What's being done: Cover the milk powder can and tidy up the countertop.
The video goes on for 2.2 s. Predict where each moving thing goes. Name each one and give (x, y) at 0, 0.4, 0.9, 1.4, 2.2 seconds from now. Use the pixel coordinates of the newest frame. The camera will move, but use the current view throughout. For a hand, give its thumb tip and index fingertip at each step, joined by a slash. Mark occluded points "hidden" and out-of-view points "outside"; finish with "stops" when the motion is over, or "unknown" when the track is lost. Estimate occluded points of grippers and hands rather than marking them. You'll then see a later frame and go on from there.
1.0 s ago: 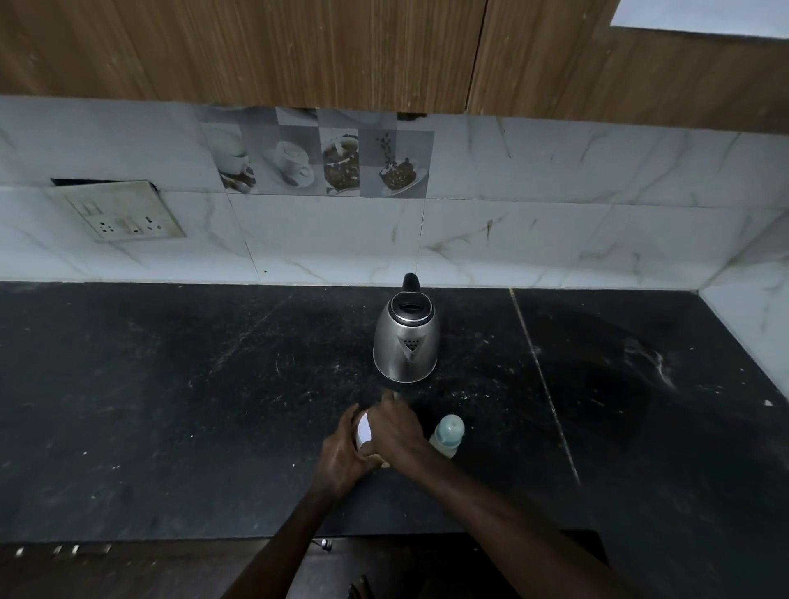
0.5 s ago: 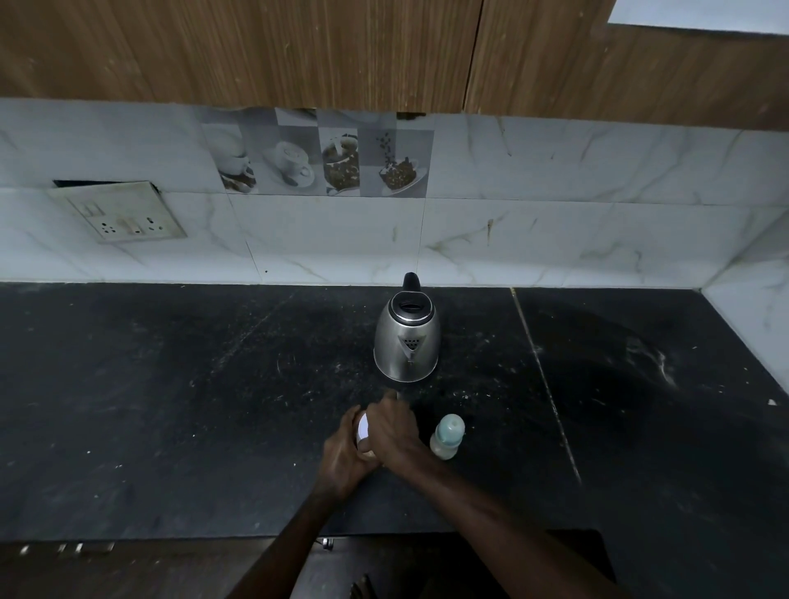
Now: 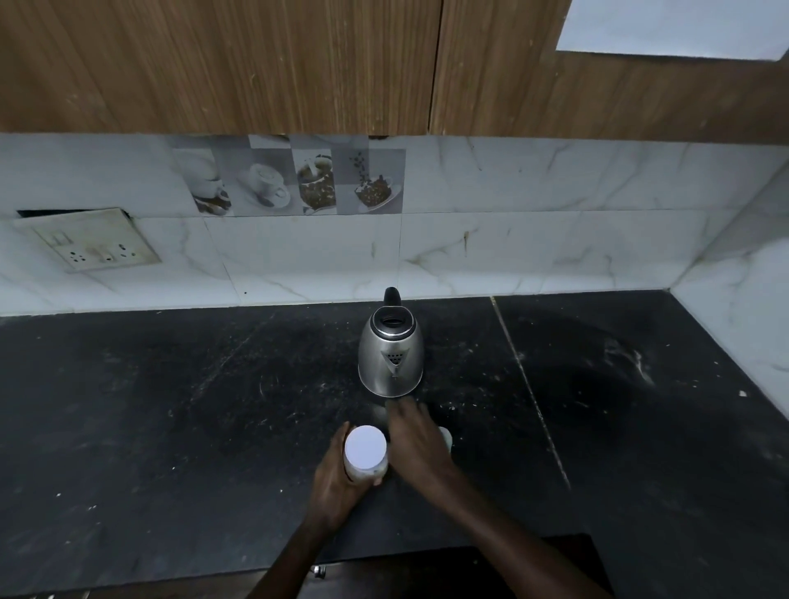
milk powder jar with white lid: (366, 453) (364, 451) (374, 411) stops
baby bottle with teal cap: (444, 441) (433, 451) (428, 434) (408, 395) (408, 402)
left hand: (388, 478)/(346, 427) (378, 481)/(345, 437) (388, 430)/(361, 396) (383, 423)/(361, 392) (377, 427)/(355, 392)
right hand: (401, 432)/(394, 405) (444, 467)/(448, 414) (433, 454)/(434, 419) (416, 414)/(421, 392) (415, 422)/(422, 395)

